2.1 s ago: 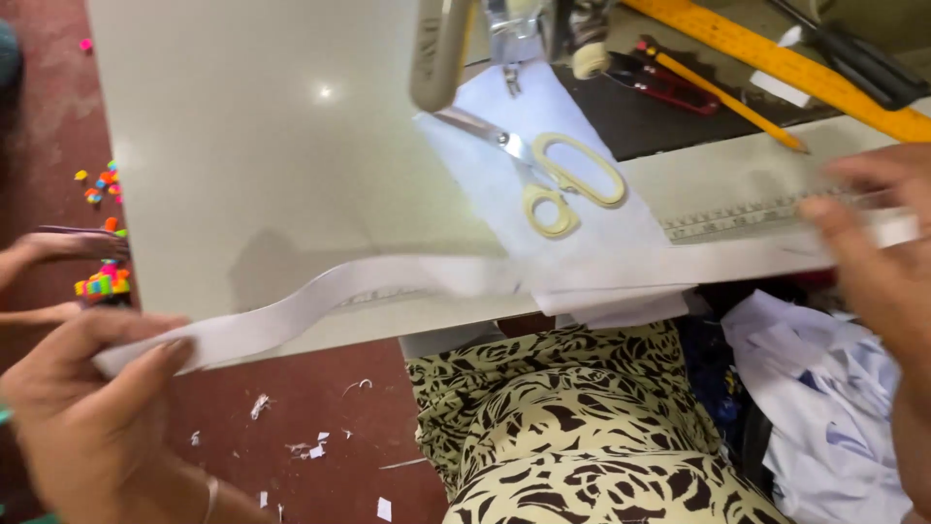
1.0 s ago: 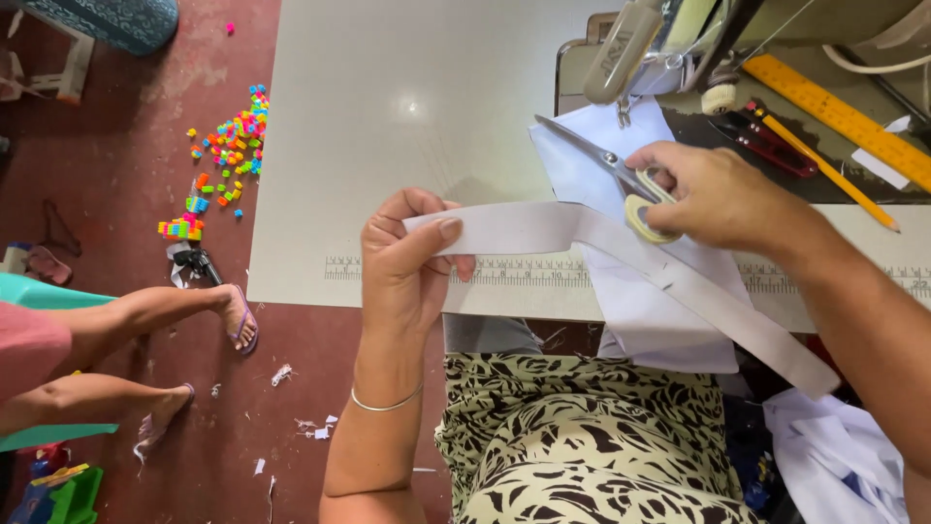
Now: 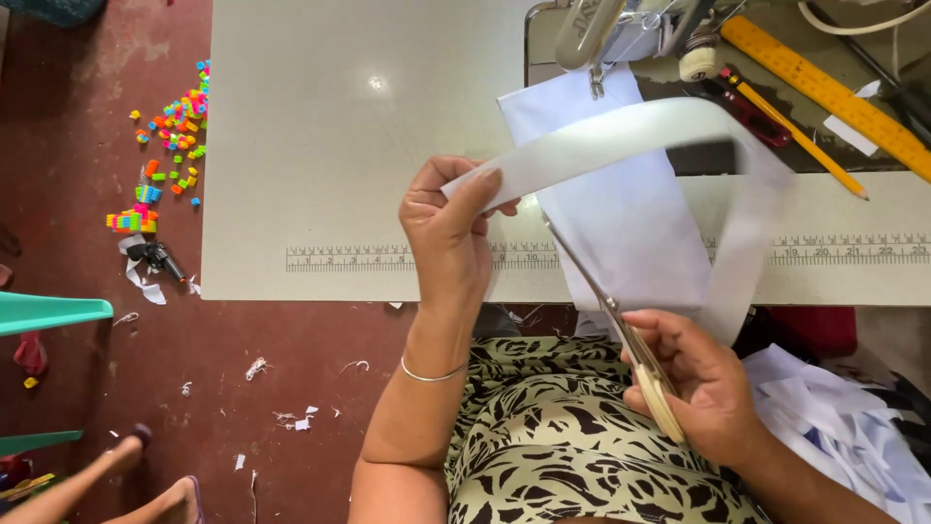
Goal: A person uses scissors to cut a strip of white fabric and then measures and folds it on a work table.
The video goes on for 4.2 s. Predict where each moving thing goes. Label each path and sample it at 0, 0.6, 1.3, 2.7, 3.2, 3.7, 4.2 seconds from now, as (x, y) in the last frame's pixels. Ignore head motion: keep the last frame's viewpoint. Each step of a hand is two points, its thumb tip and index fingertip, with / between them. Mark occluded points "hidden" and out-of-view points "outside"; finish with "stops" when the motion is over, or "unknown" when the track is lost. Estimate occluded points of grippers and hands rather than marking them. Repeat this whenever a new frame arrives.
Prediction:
long white fabric strip: (706, 116) (725, 126) (730, 149) (564, 371) (526, 361) (544, 326) (483, 319)
cream-handled scissors: (617, 317) (591, 298) (622, 318) (742, 304) (622, 358) (611, 341) (596, 332)
left hand: (496, 174)/(479, 183) (522, 182)/(506, 194) (530, 208)/(518, 211) (424, 139)/(434, 139) (444, 146)/(430, 126) (394, 121)/(423, 85) (356, 88)/(405, 31)
right hand: (623, 401)/(627, 322) (602, 370)/(600, 302) (645, 392)/(638, 320) (748, 356)/(745, 290) (668, 427)/(643, 355) (652, 412)/(629, 340) (625, 403)/(615, 333)

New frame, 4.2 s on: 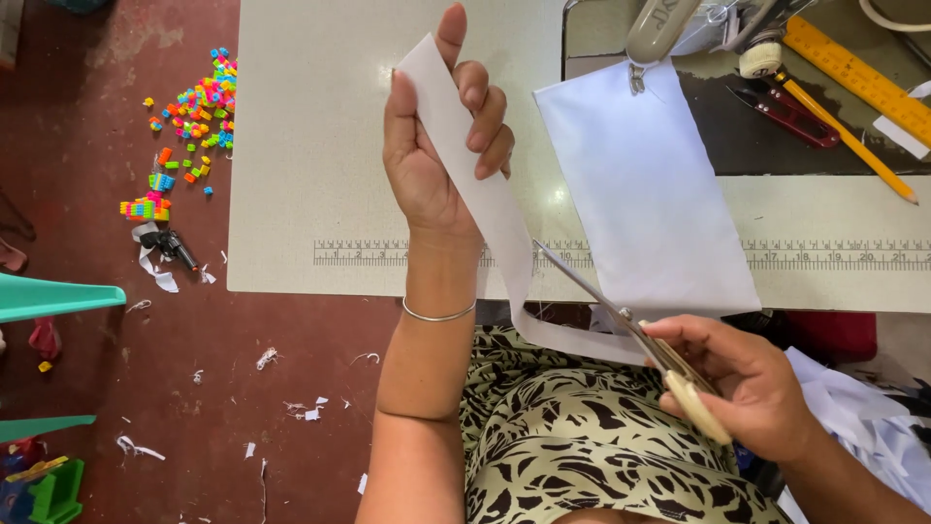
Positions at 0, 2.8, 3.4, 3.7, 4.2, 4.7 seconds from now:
long white fabric strip: (521, 313) (407, 100) (497, 62) (489, 72) (475, 66) (462, 60)
cream-handled scissors: (634, 329) (583, 79) (675, 365) (698, 343) (697, 332) (683, 316)
left hand: (402, 73)/(454, 15) (453, 200)/(511, 214) (510, 149)/(581, 143) (507, 152)/(574, 142) (521, 156)/(579, 148) (564, 193)/(615, 177)
right hand: (659, 402)/(651, 331) (567, 147)/(570, 121) (736, 421)/(653, 372) (688, 419)/(703, 331) (708, 392)/(715, 322) (692, 386)/(696, 307)

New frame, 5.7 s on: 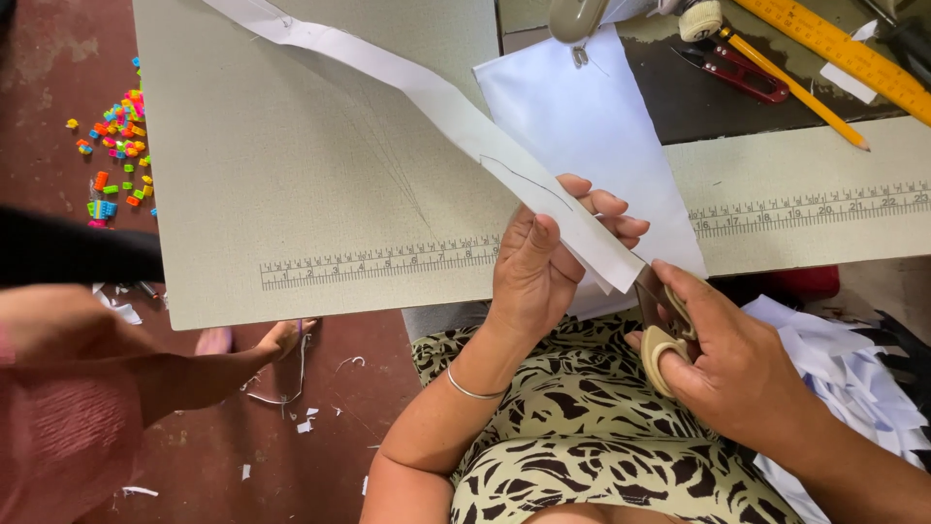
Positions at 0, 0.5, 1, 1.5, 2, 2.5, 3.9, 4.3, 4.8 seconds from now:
cream-handled scissors: (647, 284) (649, 281) (650, 281) (659, 273) (659, 263) (650, 269) (650, 273) (652, 274) (645, 273)
left hand: (545, 218)/(587, 187) (546, 213)/(587, 186) (550, 212)/(585, 181) (549, 209)/(594, 191) (512, 193)/(560, 158) (504, 192)/(537, 168) (509, 195)/(544, 172) stops
right hand: (668, 344)/(663, 265) (667, 344)/(664, 263) (673, 346)/(667, 263) (683, 337)/(673, 249) (695, 327)/(677, 250) (691, 333)/(673, 261) (671, 333)/(666, 266) (675, 339)/(670, 264) (670, 333)/(664, 263)

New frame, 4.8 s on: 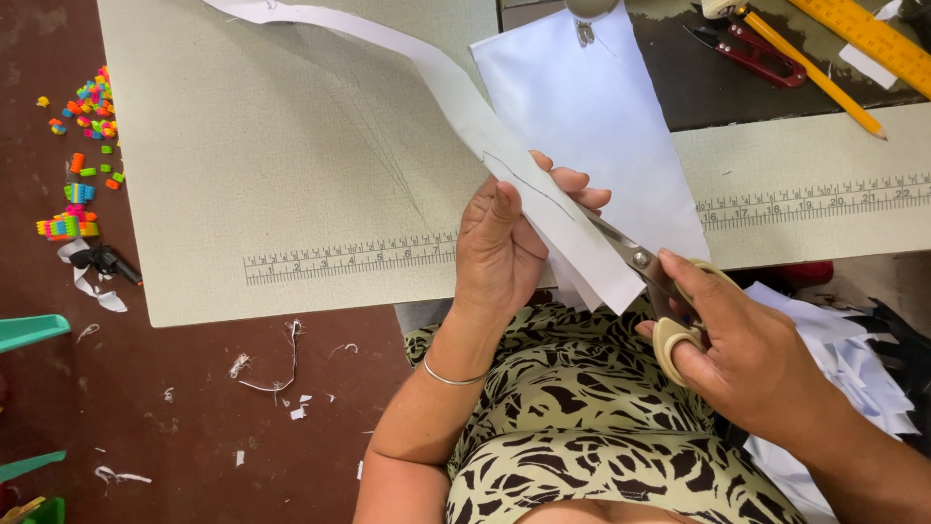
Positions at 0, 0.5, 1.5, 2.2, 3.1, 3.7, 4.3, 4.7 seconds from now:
long white fabric strip: (323, 17) (327, 23) (336, 23) (392, 48) (389, 107) (429, 162) (469, 183) (445, 181)
cream-handled scissors: (649, 268) (648, 266) (628, 250) (653, 266) (704, 371) (685, 311) (602, 290) (641, 319)
left hand: (506, 184)/(548, 163) (511, 187)/(554, 164) (525, 193)/(565, 175) (597, 257)/(626, 239) (414, 139)/(466, 121) (479, 212)/(524, 191) (484, 224)/(479, 171) (467, 214)/(456, 171)
right hand: (674, 330)/(670, 258) (657, 327)/(668, 260) (667, 314)/(654, 245) (677, 347)/(667, 251) (738, 396)/(681, 326) (710, 401)/(672, 305) (615, 352)/(615, 279) (669, 392)/(642, 319)

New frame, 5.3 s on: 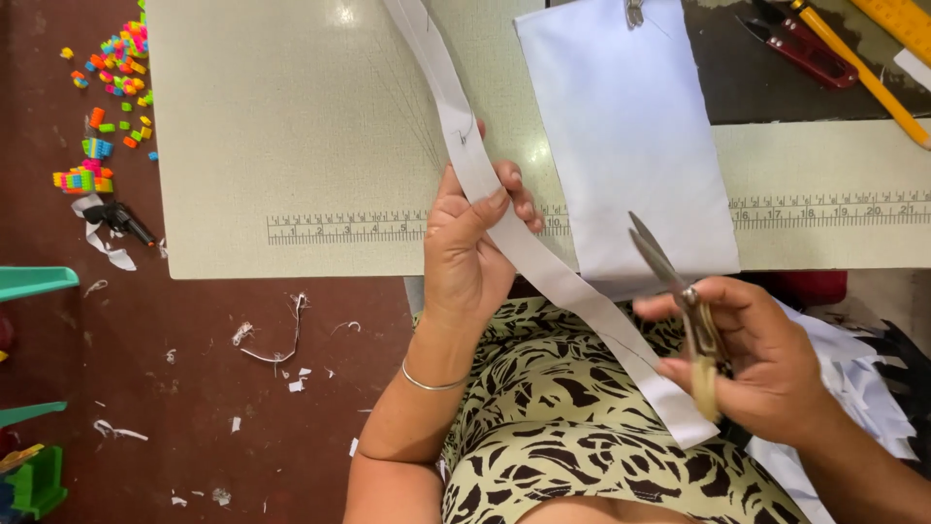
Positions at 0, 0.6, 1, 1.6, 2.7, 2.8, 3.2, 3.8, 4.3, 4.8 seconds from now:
long white fabric strip: (471, 160) (460, 163) (460, 163) (481, 181) (566, 225) (567, 224) (564, 248) (537, 266) (547, 272) (552, 282)
cream-handled scissors: (689, 306) (626, 305) (619, 299) (755, 160) (804, 141) stops
left hand: (507, 193)/(479, 129) (501, 187)/(472, 138) (502, 191)/(470, 145) (521, 217)/(489, 158) (545, 300)/(559, 227) (543, 302)/(560, 228) (550, 314)/(566, 269) (564, 296)/(547, 216) (547, 313)/(548, 312) (563, 326)/(541, 335)
right hand: (659, 373)/(686, 299) (609, 366)/(634, 302) (603, 367)/(624, 295) (740, 227)/(753, 181) (570, 215)/(575, 202) (569, 213)/(578, 188) (572, 223)/(580, 245) (552, 245)/(543, 239) (531, 267)/(535, 250) (542, 262)/(560, 271)

